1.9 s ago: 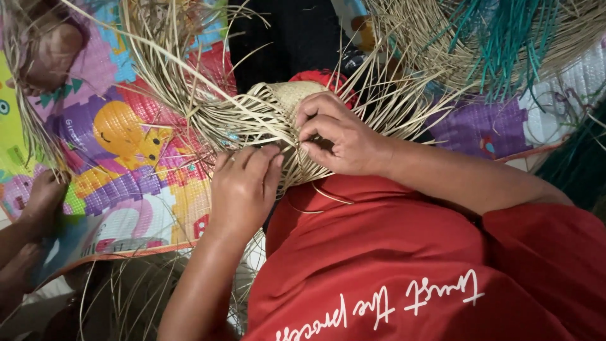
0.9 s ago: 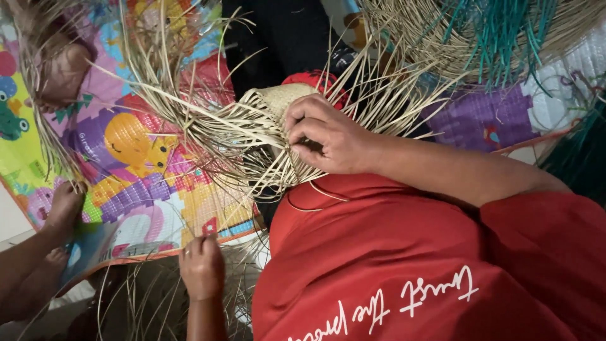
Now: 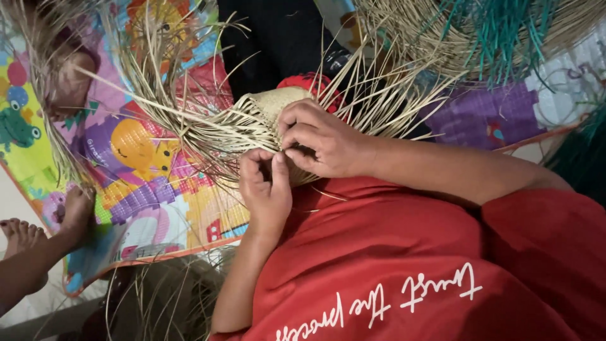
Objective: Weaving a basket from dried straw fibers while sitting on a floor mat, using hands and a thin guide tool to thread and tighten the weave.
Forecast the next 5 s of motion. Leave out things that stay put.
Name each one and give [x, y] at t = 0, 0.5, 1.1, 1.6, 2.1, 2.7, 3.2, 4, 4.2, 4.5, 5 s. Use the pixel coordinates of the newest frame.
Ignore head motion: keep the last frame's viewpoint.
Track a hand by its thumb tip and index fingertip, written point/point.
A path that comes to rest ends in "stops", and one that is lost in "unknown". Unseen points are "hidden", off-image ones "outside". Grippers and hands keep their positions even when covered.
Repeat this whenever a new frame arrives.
partly woven straw basket: [276, 129] [273, 131] [264, 133] [266, 135] [270, 134] [267, 136] [265, 135] [272, 131] stops
left hand: [279, 155]/[271, 156] [279, 157]/[271, 155] [286, 158]/[276, 158] [286, 159]/[280, 159] [287, 161]/[285, 162] [286, 160]/[281, 159] [288, 158]/[278, 156] [280, 155]/[272, 153] [280, 154]/[279, 156] stops
right hand: [285, 151]/[284, 145] [287, 144]/[284, 142] [278, 154]/[278, 149] [281, 151]/[287, 149] [289, 161]/[294, 150] [286, 162]/[289, 158] [271, 148]/[279, 146] [274, 146]/[278, 148] [283, 148]/[284, 149] stops

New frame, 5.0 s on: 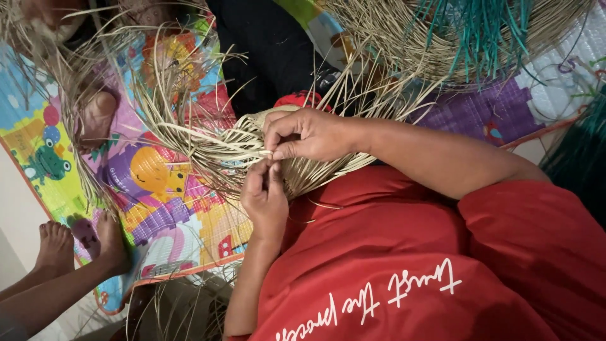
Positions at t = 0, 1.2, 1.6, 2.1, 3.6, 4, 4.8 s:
left hand: [276, 164]/[274, 164] [272, 164]/[271, 159] [270, 163]/[265, 163] [266, 163]/[265, 162] [224, 212]/[210, 200] [256, 155]/[250, 150] [221, 219]/[224, 220]
right hand: [275, 159]/[273, 159] [293, 131]/[302, 133] [474, 31]/outside [267, 157]/[267, 144] [273, 149]/[275, 142] stops

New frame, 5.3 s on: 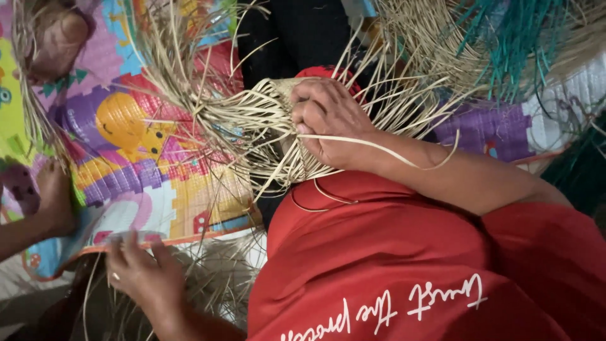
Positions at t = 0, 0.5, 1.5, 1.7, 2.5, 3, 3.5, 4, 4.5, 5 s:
left hand: [156, 243]/[139, 234] [290, 143]/[286, 133] [284, 157]/[284, 163] [286, 154]/[284, 155] [288, 150]/[288, 154] [280, 162]/[282, 159] [203, 214]/[204, 216] [132, 253]/[105, 250] [304, 147]/[290, 140] [295, 143]/[286, 136]

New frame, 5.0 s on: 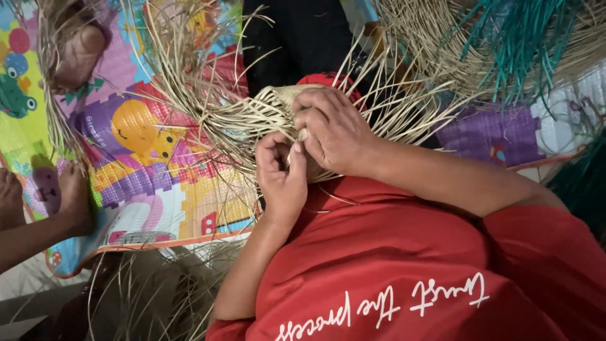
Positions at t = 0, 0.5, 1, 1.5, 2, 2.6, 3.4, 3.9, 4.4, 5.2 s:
left hand: [297, 145]/[287, 139] [298, 149]/[298, 143] [303, 150]/[301, 147] [303, 149]/[301, 143] [300, 147]/[297, 141] [299, 147]/[291, 139] [297, 144]/[294, 142] [297, 141]/[293, 138] [301, 145]/[297, 144] [293, 144]/[291, 145]
right hand: [303, 131]/[298, 121] [302, 134]/[298, 131] [296, 144]/[300, 139] [329, 87]/[311, 78] [309, 146]/[311, 143] [290, 136]/[297, 138] [304, 142]/[304, 141] [305, 144]/[304, 145] [304, 144]/[301, 144] [324, 118]/[331, 118]

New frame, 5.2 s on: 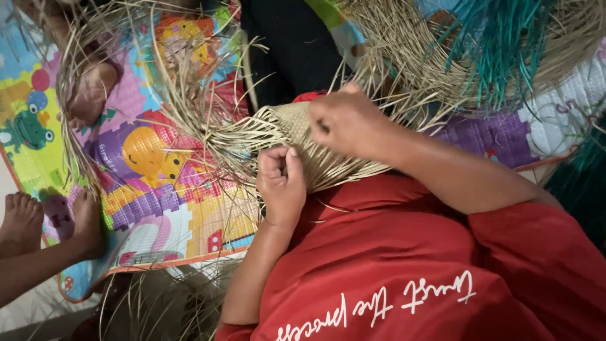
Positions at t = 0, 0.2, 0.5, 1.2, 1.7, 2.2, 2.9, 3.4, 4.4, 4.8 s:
left hand: [290, 151]/[288, 153] [293, 152]/[289, 153] [294, 153]/[289, 156] [279, 178]/[279, 178] [206, 237]/[198, 230] [282, 154]/[281, 152] [237, 154]/[234, 154] [302, 162]/[282, 154] [309, 165]/[294, 169] [311, 163]/[294, 157]
right hand: [318, 127]/[324, 126] [361, 91]/[355, 85] [425, 44]/[428, 42] [306, 147]/[299, 141] [304, 148]/[298, 142] [306, 147]/[300, 142] [306, 147]/[300, 143] [305, 148]/[298, 142] [326, 119]/[313, 112] [332, 116]/[319, 111]

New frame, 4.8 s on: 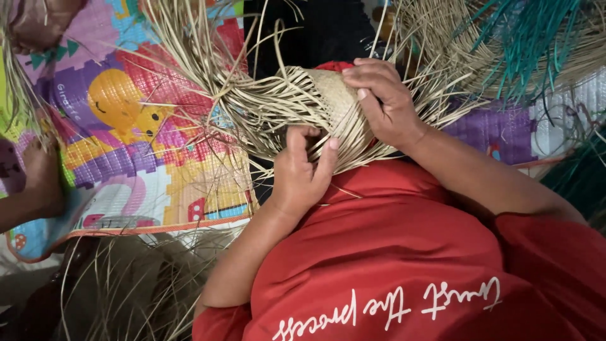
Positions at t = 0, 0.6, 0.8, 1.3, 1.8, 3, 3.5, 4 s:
left hand: [333, 141]/[314, 132] [327, 143]/[317, 139] [324, 142]/[316, 130] [300, 140]/[304, 148] [323, 179]/[318, 157] [320, 139]/[315, 140] [323, 138]/[317, 140] [327, 139]/[318, 142]
right hand: [359, 91]/[346, 82] [359, 92]/[347, 82] [359, 90]/[348, 82] [358, 91]/[347, 83] [357, 90]/[347, 80] [332, 135]/[331, 122] [343, 143]/[340, 143] [330, 125]/[319, 127]

